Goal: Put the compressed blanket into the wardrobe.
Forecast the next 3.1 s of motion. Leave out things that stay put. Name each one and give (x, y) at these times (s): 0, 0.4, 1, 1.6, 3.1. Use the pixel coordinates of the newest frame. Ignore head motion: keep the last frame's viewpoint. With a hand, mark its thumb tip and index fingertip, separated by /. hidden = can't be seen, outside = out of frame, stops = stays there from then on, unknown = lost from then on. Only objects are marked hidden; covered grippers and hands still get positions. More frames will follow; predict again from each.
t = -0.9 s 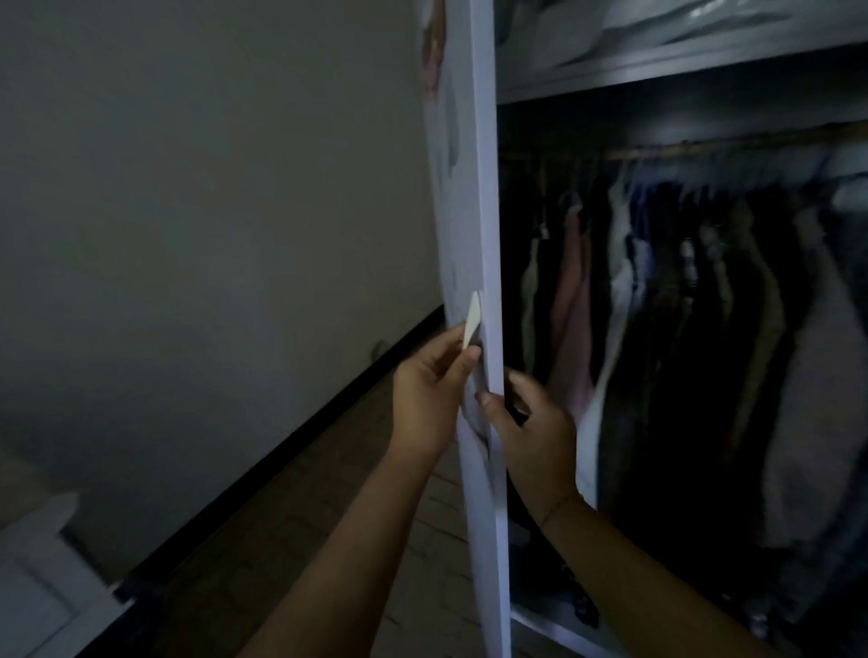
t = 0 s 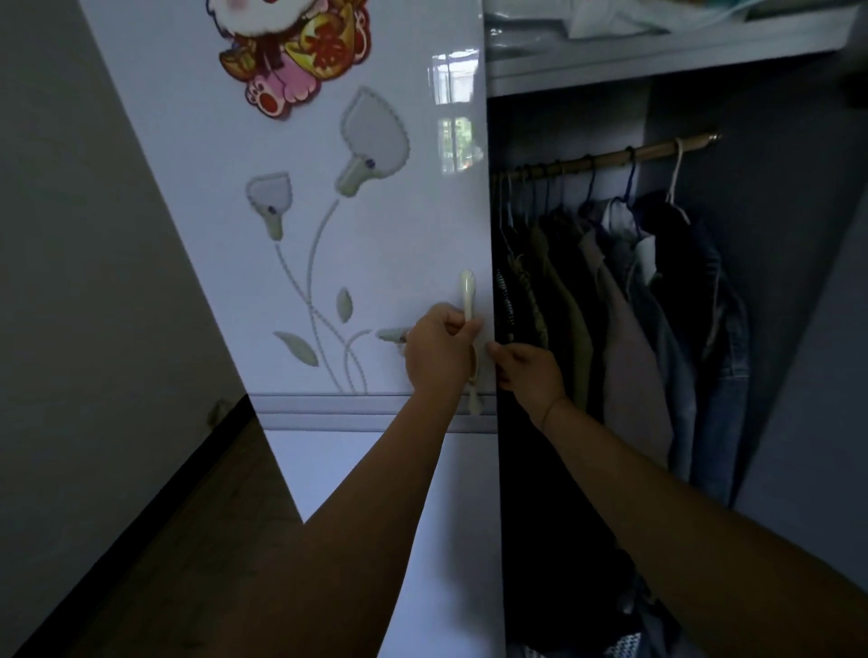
white wardrobe door with flower pattern: (359, 339) (354, 336) (492, 440) stops
white wardrobe door with heart pattern: (821, 434) (821, 434) (821, 434) outside (698, 351)
left hand: (475, 317)/(466, 329) (479, 324)/(459, 313) outside outside (499, 391)/(483, 420)
right hand: (483, 341)/(486, 369) (513, 346)/(519, 342) outside unknown

